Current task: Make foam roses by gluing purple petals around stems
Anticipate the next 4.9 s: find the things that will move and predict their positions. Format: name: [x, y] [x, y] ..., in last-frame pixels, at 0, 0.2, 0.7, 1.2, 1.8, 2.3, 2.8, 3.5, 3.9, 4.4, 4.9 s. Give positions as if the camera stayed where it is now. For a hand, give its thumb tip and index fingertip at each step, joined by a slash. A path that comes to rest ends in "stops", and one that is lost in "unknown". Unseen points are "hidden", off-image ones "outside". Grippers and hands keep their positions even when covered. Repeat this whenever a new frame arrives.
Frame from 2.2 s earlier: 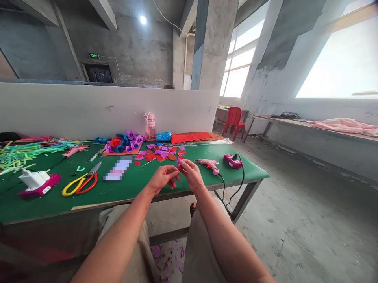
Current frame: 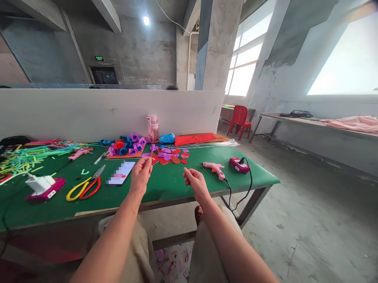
thin stem with purple bud: [151, 152] [152, 152] [162, 145] [169, 149] [173, 151] [171, 152] [171, 152] [161, 145] [165, 152] [169, 150] [175, 153]
left hand: [153, 160]/[154, 161] [152, 158]/[155, 160] [160, 150]/[160, 152] [167, 153]/[168, 156] [172, 156]/[174, 160] [172, 157]/[174, 161] [172, 157]/[174, 161] [160, 151]/[159, 152] [161, 157]/[162, 158] [166, 154]/[166, 155] [173, 158]/[174, 159]
right hand: [185, 169]/[184, 178] [183, 160]/[182, 168] [170, 156]/[169, 164] [164, 160]/[164, 169] [177, 155]/[178, 159] [181, 152]/[181, 161] [177, 155]/[178, 160] [182, 153]/[182, 159] [186, 151]/[186, 156] [195, 147]/[193, 152] [197, 147]/[195, 152]

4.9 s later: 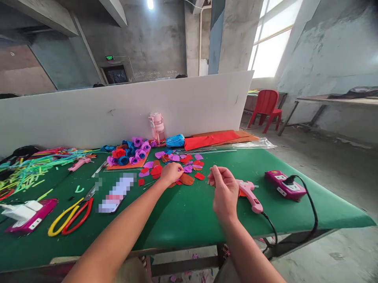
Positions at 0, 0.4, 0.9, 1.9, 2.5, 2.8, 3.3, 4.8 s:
thin stem with purple bud: [184, 163] [161, 147] [177, 153] [156, 164] [144, 168] [143, 169] [144, 170] [161, 172]
left hand: [182, 170]/[182, 171] [160, 155]/[160, 155] [174, 159]/[176, 158] [165, 171]/[164, 171] [152, 173]/[155, 175] [151, 173]/[155, 175] [151, 173]/[155, 175] [162, 182]/[164, 180]
right hand: [215, 168]/[212, 172] [213, 168]/[209, 173] [204, 171]/[201, 178] [202, 175]/[200, 179] [182, 171]/[182, 171] [181, 171]/[181, 171] [185, 173]/[183, 175] [178, 172]/[185, 173]

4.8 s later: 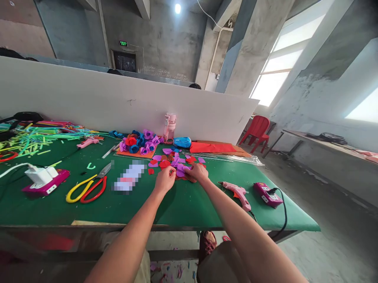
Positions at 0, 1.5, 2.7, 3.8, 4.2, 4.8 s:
purple foam petal: [184, 169] [186, 179] [184, 177] [184, 180] [188, 194] [193, 185]
scissors with red and yellow handles: [93, 182] [93, 182] [93, 182] [93, 182] [93, 182] [101, 171]
left hand: [175, 173]/[176, 172] [189, 175]/[187, 177] [182, 169]/[179, 172] [185, 171]/[183, 175] [127, 176]/[127, 176] [103, 183]/[98, 170]
right hand: [186, 169]/[191, 171] [192, 179]/[189, 179] [186, 184]/[186, 181] [197, 173]/[186, 174] [187, 183]/[185, 181] [192, 181]/[192, 177]

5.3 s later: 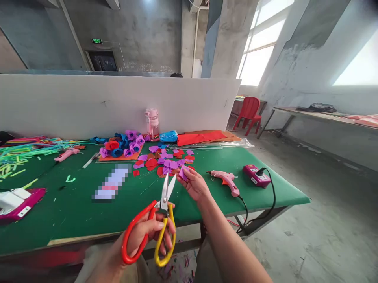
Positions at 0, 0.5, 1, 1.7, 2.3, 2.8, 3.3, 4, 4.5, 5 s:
purple foam petal: [184, 173] [183, 176] [182, 176] [183, 176] [182, 176] [179, 176] [174, 172] [172, 175] [172, 176] [178, 171]
scissors with red and yellow handles: [158, 216] [160, 220] [160, 219] [160, 219] [160, 220] [160, 218] [159, 215] [159, 217] [158, 217] [71, 194]
left hand: [166, 224]/[178, 210] [166, 226]/[178, 204] [165, 225]/[176, 202] [166, 226]/[176, 203] [165, 225]/[176, 203] [166, 223]/[174, 202] [167, 219]/[172, 197] [166, 212]/[173, 197] [165, 211]/[174, 198] [75, 199]/[68, 197]
right hand: [183, 169]/[181, 167] [181, 172]/[179, 169] [181, 171]/[179, 169] [181, 171]/[180, 168] [180, 171]/[179, 168] [178, 171]/[176, 168] [174, 179]/[172, 175] [173, 181]/[170, 175] [172, 184]/[168, 176] [178, 176]/[179, 172]

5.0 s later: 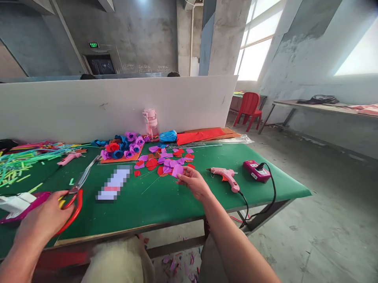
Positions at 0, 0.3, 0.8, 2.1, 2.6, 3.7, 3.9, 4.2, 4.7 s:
purple foam petal: [177, 170] [173, 170] [175, 172] [165, 176] [165, 178] [168, 175] [169, 174] [170, 176] [167, 179]
scissors with red and yellow handles: [74, 195] [70, 200] [66, 206] stops
left hand: [78, 200]/[71, 198] [70, 203]/[66, 205] [154, 169]/[156, 172] [163, 173]/[164, 174] [166, 176]/[170, 178] [166, 173]/[168, 178] [166, 174]/[168, 178] [167, 174]/[171, 170] [170, 176]/[171, 169]
right hand: [177, 174]/[178, 170] [173, 175]/[174, 171] [176, 177]/[177, 174] [167, 180]/[169, 183] [170, 176]/[170, 180] [171, 172]/[171, 175] [170, 175]/[172, 176] [171, 176]/[174, 177] [172, 173]/[176, 175]

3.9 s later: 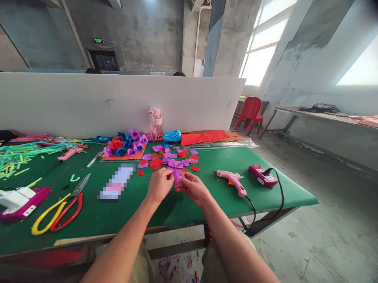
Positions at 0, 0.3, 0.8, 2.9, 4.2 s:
purple foam petal: [178, 175] [179, 177] [176, 181] [177, 194] [177, 194]
pink hot glue gun: [232, 178] [232, 178] [232, 178] [232, 178] [221, 178]
left hand: [173, 175]/[175, 179] [174, 174]/[178, 170] [178, 177]/[177, 170] [180, 182]/[177, 182] [176, 190]/[177, 190]

